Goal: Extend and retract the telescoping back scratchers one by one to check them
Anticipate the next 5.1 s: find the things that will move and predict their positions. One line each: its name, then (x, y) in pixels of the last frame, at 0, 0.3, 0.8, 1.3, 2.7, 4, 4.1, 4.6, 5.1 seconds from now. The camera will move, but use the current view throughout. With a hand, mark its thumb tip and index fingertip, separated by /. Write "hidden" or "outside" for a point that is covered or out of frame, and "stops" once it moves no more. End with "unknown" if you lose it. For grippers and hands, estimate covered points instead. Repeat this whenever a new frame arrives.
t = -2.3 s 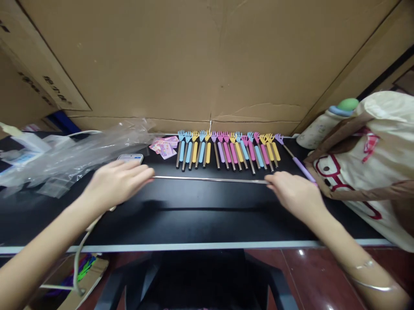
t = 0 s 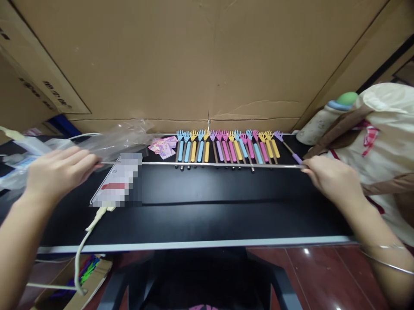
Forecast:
pink telescoping back scratcher: (204, 164) (204, 165) (218, 170) (218, 183) (206, 174) (218, 180) (217, 182) (204, 168) (211, 169)
left hand: (99, 159)/(91, 166) (90, 158)/(88, 163) (131, 166)/(131, 167) (183, 181)/(174, 187) (92, 165)/(82, 172) (206, 182)/(198, 185) (203, 180)/(194, 182) (98, 160)/(90, 167) unknown
right hand: (297, 168)/(303, 168) (301, 172)/(306, 172) (286, 174)/(292, 173) (234, 183)/(244, 185) (306, 172)/(318, 172) (216, 183)/(227, 186) (219, 182)/(230, 182) (298, 172)/(309, 170) (304, 175)/(311, 176)

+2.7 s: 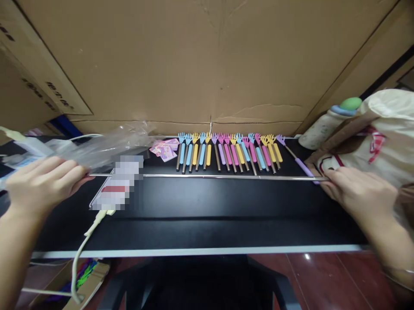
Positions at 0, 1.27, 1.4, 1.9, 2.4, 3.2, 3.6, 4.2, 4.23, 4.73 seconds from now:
pink telescoping back scratcher: (207, 177) (220, 185) (220, 187) (206, 171) (212, 171) (222, 195) (221, 172) (206, 174) (206, 174) (214, 171)
left hand: (92, 167)/(82, 174) (208, 186)/(199, 189) (205, 184)/(195, 186) (98, 162)/(90, 169) unknown
right hand: (310, 177)/(321, 177) (218, 188)/(229, 190) (221, 186)/(233, 187) (301, 177)/(312, 175) (308, 180)/(315, 181) (222, 194)/(234, 197) (261, 177)/(272, 178) (306, 178)/(313, 175) (307, 179)/(313, 175) (273, 174)/(281, 176)

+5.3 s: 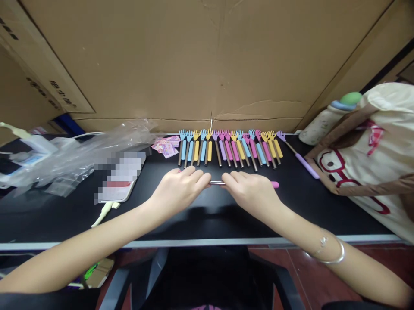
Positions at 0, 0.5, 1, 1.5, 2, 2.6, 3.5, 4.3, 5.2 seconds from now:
pink telescoping back scratcher: (222, 183) (215, 164) (208, 168) (222, 172) (223, 199) (211, 167) (225, 190) (216, 165) (210, 163)
left hand: (207, 182)/(199, 186) (129, 157)/(125, 162) (102, 161)/(103, 164) (184, 169)/(177, 175) (205, 194)/(195, 197) (109, 159)/(97, 165) (204, 187)/(195, 190) (126, 158)/(117, 162) (105, 159)/(101, 160)
right hand: (221, 181)/(231, 186) (287, 168)/(297, 170) unknown

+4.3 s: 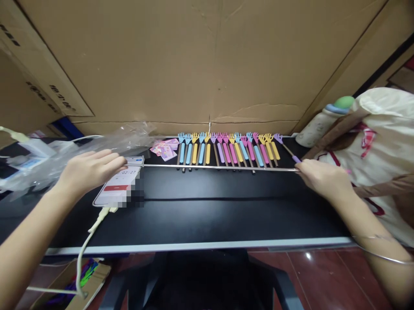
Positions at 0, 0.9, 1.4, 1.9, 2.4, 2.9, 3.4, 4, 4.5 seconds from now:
pink telescoping back scratcher: (213, 167) (207, 165) (220, 174) (221, 179) (209, 165) (210, 170) (216, 179) (217, 187) (208, 169)
left hand: (124, 161)/(114, 166) (102, 163)/(98, 164) (182, 169)/(174, 174) (205, 178)/(196, 181) (108, 156)/(97, 164) (104, 166)/(102, 170) (156, 175)/(154, 178) (202, 188)/(195, 191) (115, 166)/(112, 168)

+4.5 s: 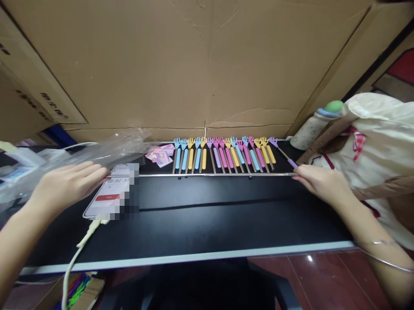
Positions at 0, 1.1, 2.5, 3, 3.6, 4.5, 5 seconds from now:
pink telescoping back scratcher: (204, 175) (206, 178) (204, 179) (200, 176) (226, 186) (220, 187) (214, 188)
left hand: (108, 174)/(104, 177) (112, 179)/(105, 181) (107, 175)/(94, 180) (95, 172)/(82, 178) (186, 182)/(178, 187) (185, 186)/(176, 186) (195, 189)/(185, 191)
right hand: (290, 175)/(297, 178) (291, 176)/(296, 177) (294, 175)/(299, 179) (298, 176)/(296, 175) (243, 182)/(237, 185) (240, 188)/(249, 191) (229, 187)/(236, 189)

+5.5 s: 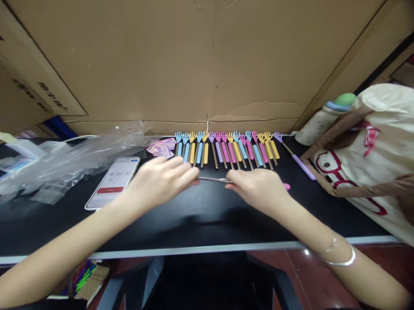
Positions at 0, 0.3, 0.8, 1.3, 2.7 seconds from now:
pink telescoping back scratcher: (223, 180) (204, 170) (208, 169) (219, 175) (210, 168)
left hand: (193, 175)/(181, 177) (105, 162)/(98, 171) (105, 163)/(103, 166) (172, 174)/(166, 177) (106, 164)/(98, 169)
right hand: (226, 179)/(238, 181) (294, 173)/(305, 174) (296, 178)/(301, 179) (246, 175)/(254, 179) (300, 171)/(306, 177)

